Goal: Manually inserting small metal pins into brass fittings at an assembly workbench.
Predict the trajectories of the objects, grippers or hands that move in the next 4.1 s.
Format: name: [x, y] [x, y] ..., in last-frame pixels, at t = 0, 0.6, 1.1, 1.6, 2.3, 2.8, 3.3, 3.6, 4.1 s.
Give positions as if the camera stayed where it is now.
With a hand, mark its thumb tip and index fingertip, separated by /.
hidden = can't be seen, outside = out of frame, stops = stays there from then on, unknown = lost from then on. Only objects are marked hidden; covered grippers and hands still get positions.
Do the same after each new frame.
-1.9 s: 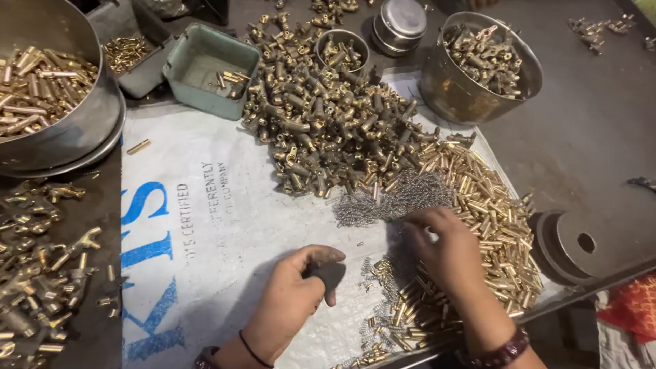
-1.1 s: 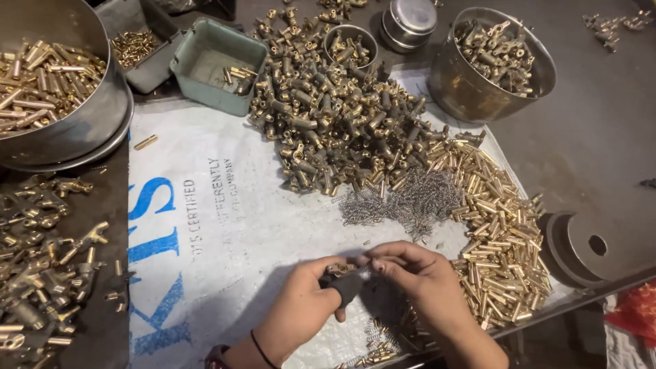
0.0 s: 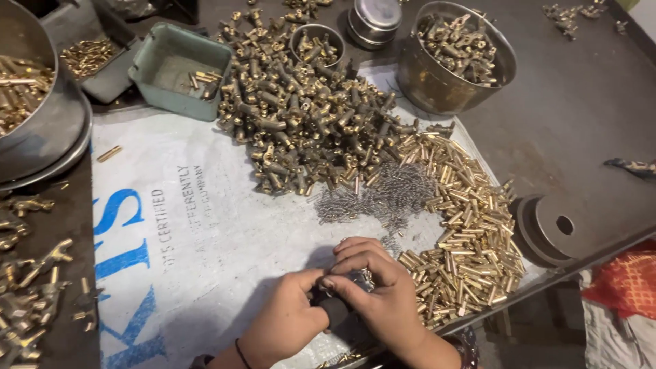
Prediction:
brass fitting: [322, 290] [304, 260] [327, 281] [316, 316] [309, 298] [304, 286] [309, 291] [304, 297] [292, 292]
left hand: [329, 311]/[339, 301] [314, 277]/[330, 260] [326, 305]/[337, 285] [337, 292]/[342, 304] [321, 276]/[330, 289] [296, 267]/[314, 275] [309, 265]/[323, 276] [306, 262]/[325, 278] [298, 250]/[313, 248]
right hand: [327, 283]/[338, 275] [439, 259]/[432, 241] [348, 270]/[339, 262] [345, 301]/[340, 280] [388, 228]/[385, 218] [327, 281]/[325, 267] [332, 267]/[334, 256] [345, 168]/[352, 151] [358, 233]/[357, 223]

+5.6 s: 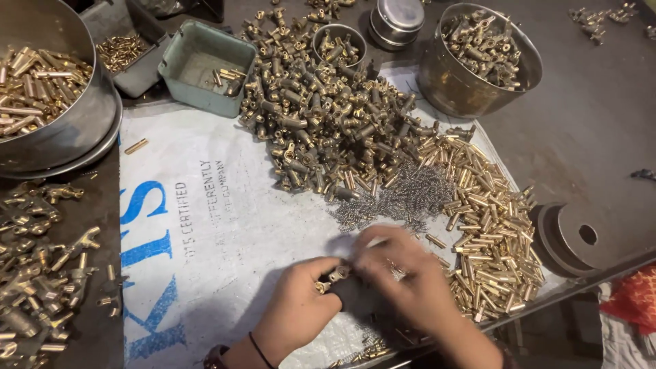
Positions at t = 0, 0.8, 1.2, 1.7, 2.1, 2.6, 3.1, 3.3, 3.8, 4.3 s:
brass fitting: [322, 287] hidden hidden [312, 302] [309, 301] [309, 306] [313, 306] [325, 305] [300, 282] hidden
brass fitting: [337, 274] [340, 279] [341, 280] [322, 281] [319, 276] [317, 284] [324, 289] [318, 284] [300, 269] hidden
left hand: [341, 294]/[352, 272] [342, 296]/[351, 275] [346, 292]/[357, 290] [326, 254]/[338, 277] [317, 246]/[337, 274] [318, 254]/[332, 273] [324, 262]/[338, 268] [335, 276]/[350, 278] [300, 236]/[318, 232] [312, 250]/[313, 228]
right hand: [367, 268]/[360, 260] [364, 258]/[359, 252] [363, 273]/[359, 260] [385, 276]/[378, 264] [384, 278]/[375, 262] [344, 279]/[337, 264] [342, 284]/[347, 275] [363, 222]/[366, 212] [343, 265]/[343, 255] [336, 342]/[336, 324]

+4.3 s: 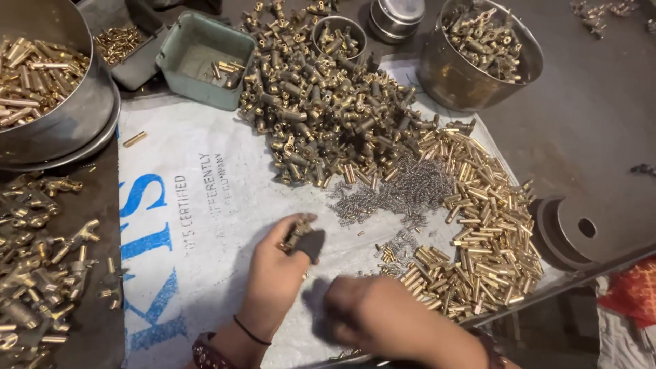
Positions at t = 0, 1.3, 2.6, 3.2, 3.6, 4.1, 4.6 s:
brass fitting: [297, 233] [342, 269] [329, 264] [326, 277] [326, 271] hidden hidden
left hand: [315, 239]/[316, 218] [359, 281]/[361, 280] [322, 235]/[344, 262] [324, 248]/[338, 253] [324, 247]/[339, 255] [107, 233]/[109, 183] [302, 211]/[316, 182]
right hand: [338, 330]/[338, 313] [449, 213]/[450, 197] [369, 257]/[367, 246] [354, 274]/[344, 254] [347, 273]/[353, 259] [410, 254]/[413, 239] [409, 271]/[410, 259]

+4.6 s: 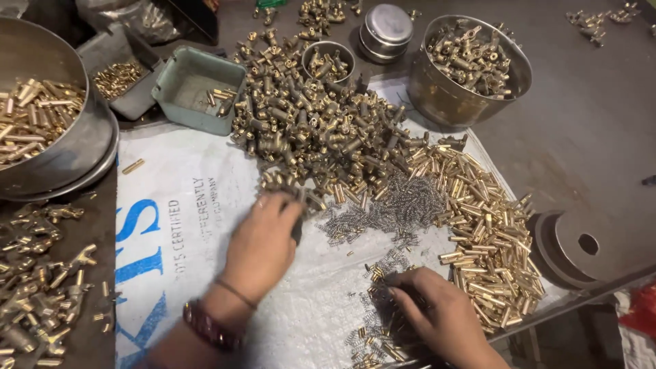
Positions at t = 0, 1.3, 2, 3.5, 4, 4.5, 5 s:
brass fitting: hidden [330, 278] [332, 290] [319, 324] [309, 310] stops
small cluster of brass fittings: [292, 191] [262, 241] stops
left hand: [287, 237]/[300, 208] [329, 299]/[333, 257] [334, 307]/[340, 283] [330, 300]/[340, 311] [314, 285]/[326, 301] [303, 267]/[315, 295] [308, 274]/[320, 296]
right hand: [396, 295]/[397, 282] [372, 285]/[360, 272] [350, 291]/[349, 282] [341, 310]/[337, 295] [351, 256]/[351, 245] [320, 306]/[316, 296] [317, 313]/[321, 300]

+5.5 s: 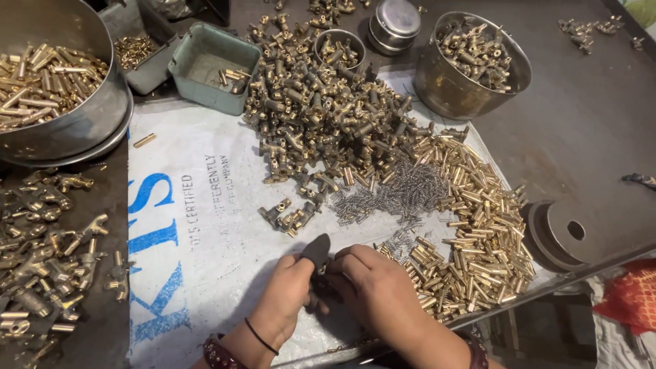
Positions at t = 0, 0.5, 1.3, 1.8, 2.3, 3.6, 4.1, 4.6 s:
brass fitting: [320, 273] [321, 269] [326, 287] [326, 272] [325, 276] hidden hidden hidden
brass fitting: [300, 218] [300, 218] [300, 218] [300, 218] [300, 218] [313, 215] [322, 263] [339, 272]
left hand: [318, 251]/[330, 265] [317, 243]/[327, 260] [326, 256]/[340, 277] [322, 244]/[338, 280] [322, 240]/[337, 284] [336, 272]/[344, 281] [330, 279]/[346, 266] [344, 291]/[351, 276]
right hand: [334, 282]/[335, 271] [342, 273]/[344, 262] [343, 269]/[340, 260] [393, 247]/[392, 236] [378, 252]/[387, 245] [324, 214]/[324, 202] [451, 219]/[448, 206] [372, 263]/[369, 247]

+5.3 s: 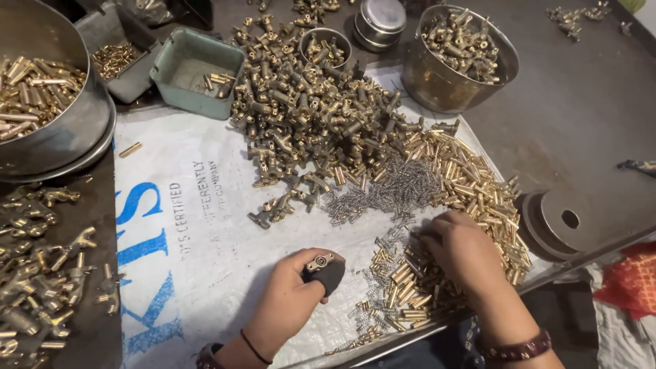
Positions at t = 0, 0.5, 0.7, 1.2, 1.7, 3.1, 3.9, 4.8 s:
brass fitting: hidden hidden hidden [320, 305] hidden [305, 300] [309, 307] [308, 297]
brass fitting: [321, 262] [331, 277] [337, 277] [333, 298] [316, 286] [313, 278] [318, 292] [318, 276]
left hand: [326, 283]/[342, 264] [334, 294]/[346, 282] [338, 297]/[346, 285] [333, 276]/[342, 290] [319, 259]/[329, 278] [309, 254]/[325, 270] [317, 259]/[340, 263] [313, 251]/[329, 279]
right hand: [424, 240]/[423, 226] [358, 266]/[352, 255] [356, 261]/[350, 254] [351, 285]/[344, 253] [382, 248]/[384, 240] [337, 276]/[339, 262] [327, 277]/[329, 241] [379, 258]/[376, 245]

